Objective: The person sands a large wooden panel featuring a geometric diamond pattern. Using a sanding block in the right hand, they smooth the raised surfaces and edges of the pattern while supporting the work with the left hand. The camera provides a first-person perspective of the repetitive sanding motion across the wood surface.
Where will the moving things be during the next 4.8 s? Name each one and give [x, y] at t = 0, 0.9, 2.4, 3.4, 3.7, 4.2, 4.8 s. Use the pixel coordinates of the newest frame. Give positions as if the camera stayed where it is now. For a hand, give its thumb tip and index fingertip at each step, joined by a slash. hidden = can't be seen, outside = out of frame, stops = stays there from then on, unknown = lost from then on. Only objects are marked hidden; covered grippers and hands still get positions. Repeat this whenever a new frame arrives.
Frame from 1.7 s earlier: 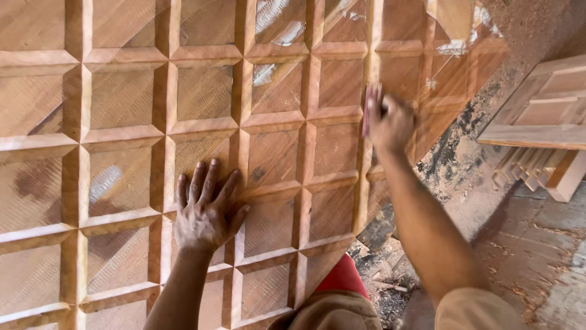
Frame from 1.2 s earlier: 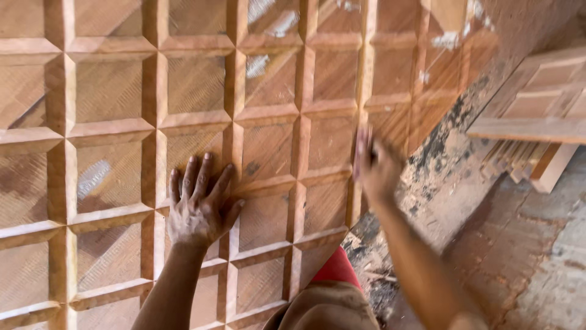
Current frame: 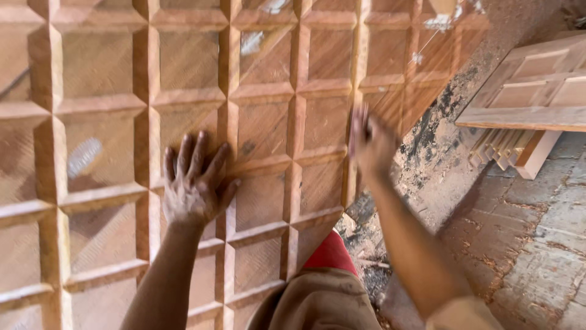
reddish-brown sanding block: [357, 128] [356, 134] [355, 122] [365, 42] [359, 91] [355, 92] [361, 35]
left hand: [238, 185]/[226, 150] [237, 183]/[224, 147] [317, 95]/[325, 66] [321, 102]/[306, 103] [321, 100]/[296, 103] [321, 101]/[300, 104] [320, 109]/[301, 109]
right hand: [357, 126]/[358, 128] [359, 113]/[357, 120] [354, 115]/[364, 101] [363, 42]/[370, 32] [360, 81]/[367, 66] [355, 81]/[360, 71] [359, 38]/[364, 32]

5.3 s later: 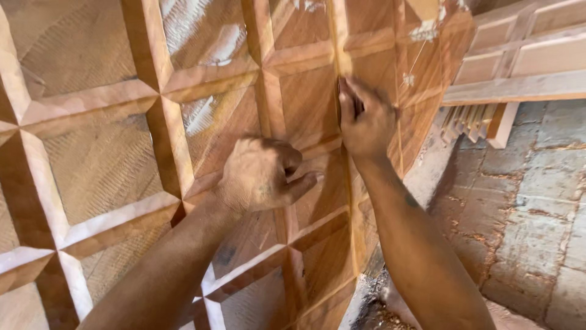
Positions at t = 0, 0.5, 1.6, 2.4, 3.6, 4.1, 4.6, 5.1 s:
reddish-brown sanding block: [349, 99] [346, 111] [338, 17] [340, 55] [355, 279] [410, 276] [416, 250] [359, 257]
left hand: [312, 171]/[283, 182] [312, 173]/[277, 180] [314, 173]/[285, 183] [315, 174]/[287, 178] [312, 128]/[297, 81] [354, 250]/[332, 217] [364, 308]/[339, 286] [366, 263]/[364, 259]
right hand: [346, 104]/[345, 96] [344, 125]/[349, 112] [337, 26]/[341, 16] [337, 46]/[338, 33] [354, 268]/[359, 254] [414, 265]/[412, 248] [419, 235]/[408, 229] [363, 250]/[355, 229]

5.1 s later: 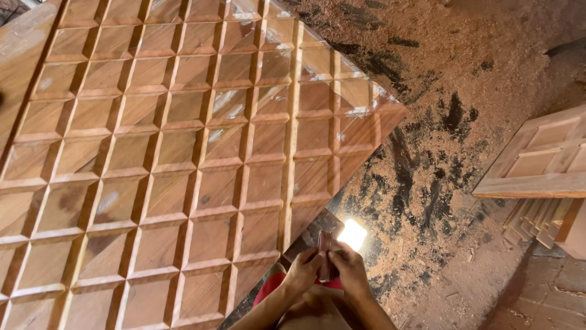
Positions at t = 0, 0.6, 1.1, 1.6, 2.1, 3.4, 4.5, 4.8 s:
reddish-brown sanding block: [325, 254] [349, 216] [366, 187] [346, 181] [351, 168] [345, 192] [345, 192] [348, 188]
left hand: [323, 251]/[327, 255] [344, 230]/[339, 227] [306, 175]/[304, 168] [294, 125]/[290, 129] [297, 125]/[286, 138] [307, 135]/[297, 143] [308, 138]/[296, 146] [307, 139]/[297, 147]
right hand: [331, 252]/[332, 239] [353, 209]/[348, 212] [367, 186]/[370, 186] [345, 181]/[353, 171] [352, 170]/[355, 161] [347, 187]/[350, 179] [347, 186]/[348, 177] [353, 183]/[354, 174]

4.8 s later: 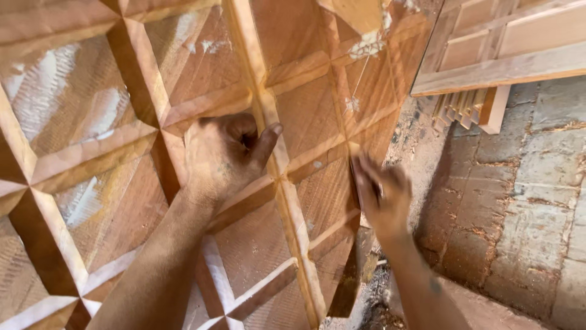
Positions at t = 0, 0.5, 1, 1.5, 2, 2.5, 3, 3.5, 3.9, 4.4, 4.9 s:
reddish-brown sanding block: [361, 180] [368, 197] [363, 150] [366, 195] [360, 180] [358, 139] [362, 185] [366, 190] [364, 182] [352, 128] [344, 72]
right hand: [363, 167]/[365, 153] [366, 189]/[378, 173] [365, 152]/[373, 160] [366, 172]/[370, 184] [363, 160]/[366, 162] [359, 141]/[367, 152] [363, 164]/[367, 172] [364, 169]/[370, 180] [361, 158]/[365, 165] [345, 103]/[357, 108] [338, 70]/[349, 70]

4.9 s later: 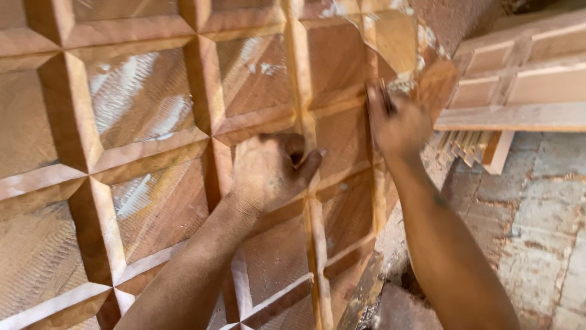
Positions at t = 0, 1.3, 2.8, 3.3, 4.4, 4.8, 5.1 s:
reddish-brown sanding block: [377, 105] [381, 95] [367, 217] [363, 232] [338, 112] [344, 90] [349, 117]
left hand: [320, 154]/[301, 171] [317, 156]/[298, 175] [305, 154]/[288, 168] [353, 234]/[355, 224] [345, 129]/[333, 118] [348, 112]/[339, 94] [356, 127]/[346, 120]
right hand: [373, 103]/[381, 104] [376, 90]/[384, 92] [370, 201]/[371, 211] [370, 208]/[361, 220] [378, 47]/[387, 40] [375, 48]/[385, 39] [372, 50]/[382, 41]

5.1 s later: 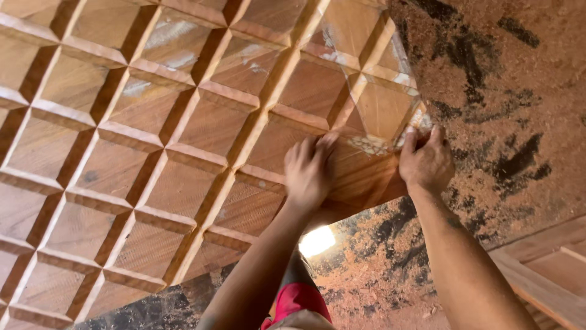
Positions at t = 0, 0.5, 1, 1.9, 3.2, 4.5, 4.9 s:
reddish-brown sanding block: [328, 143] [340, 119] [327, 151] [312, 177] [325, 161] [315, 192] [314, 185]
left hand: [328, 155]/[324, 143] [337, 138]/[333, 127] [328, 162]/[328, 147] [323, 174]/[322, 159] [331, 162]/[325, 150] [313, 201]/[308, 187] [312, 199]/[306, 186]

